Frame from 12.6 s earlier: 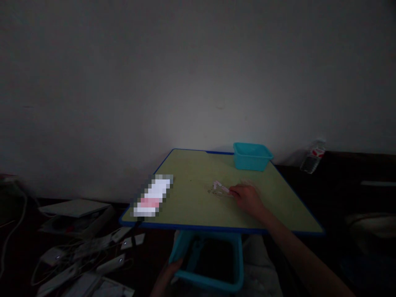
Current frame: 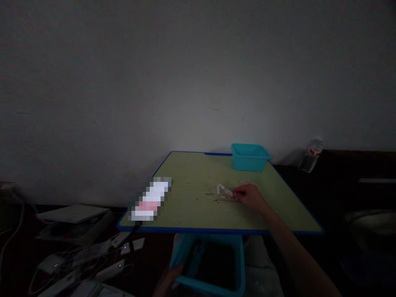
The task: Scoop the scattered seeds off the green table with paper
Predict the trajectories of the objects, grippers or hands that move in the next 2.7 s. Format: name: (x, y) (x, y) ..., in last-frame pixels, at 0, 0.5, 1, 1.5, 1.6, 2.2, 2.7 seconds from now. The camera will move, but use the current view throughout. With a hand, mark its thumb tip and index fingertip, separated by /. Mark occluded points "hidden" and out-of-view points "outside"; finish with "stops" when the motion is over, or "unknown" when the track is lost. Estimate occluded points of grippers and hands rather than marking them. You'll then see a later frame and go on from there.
small piece of white paper: (225, 191) (220, 192) (214, 201) (213, 214) (213, 214) (212, 196) (202, 194)
teal plastic tub with dark contents: hidden hidden (207, 263) (209, 262) (209, 262) (204, 261) (192, 257)
small dark seeds: (213, 197) (212, 199) (213, 207) (210, 205) (210, 206) (208, 198) (200, 201)
right hand: (236, 194)/(232, 197) (232, 195)/(228, 198) (227, 204)/(224, 209) (227, 219)/(223, 224) (227, 219)/(223, 224) (223, 205)/(218, 205) (213, 200)/(210, 203)

